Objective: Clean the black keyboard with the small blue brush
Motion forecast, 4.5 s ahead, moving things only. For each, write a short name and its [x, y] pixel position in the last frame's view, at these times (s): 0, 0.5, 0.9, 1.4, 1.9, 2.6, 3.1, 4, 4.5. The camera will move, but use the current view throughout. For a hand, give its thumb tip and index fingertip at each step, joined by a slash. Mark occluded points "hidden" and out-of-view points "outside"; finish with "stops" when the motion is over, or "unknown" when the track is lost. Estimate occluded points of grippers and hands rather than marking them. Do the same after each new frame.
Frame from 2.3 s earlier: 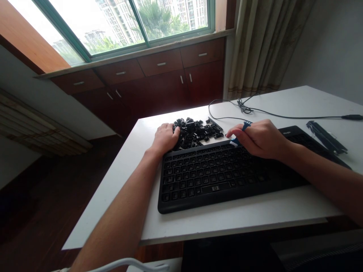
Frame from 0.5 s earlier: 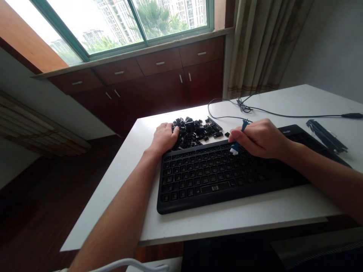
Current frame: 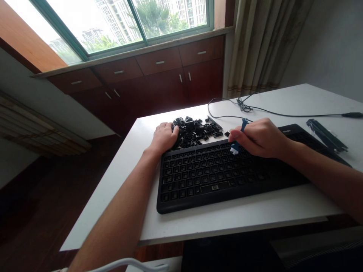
right hand: [233, 137]/[233, 143] [231, 140]/[240, 146] stops

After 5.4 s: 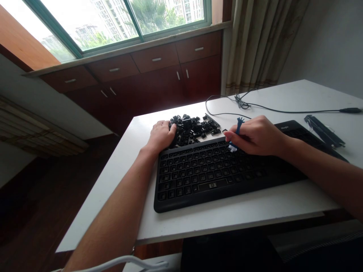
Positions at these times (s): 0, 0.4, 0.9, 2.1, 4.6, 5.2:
right hand: [228, 139]/[239, 144] [228, 139]/[239, 144] [227, 141]/[236, 144] [225, 143]/[230, 145] unknown

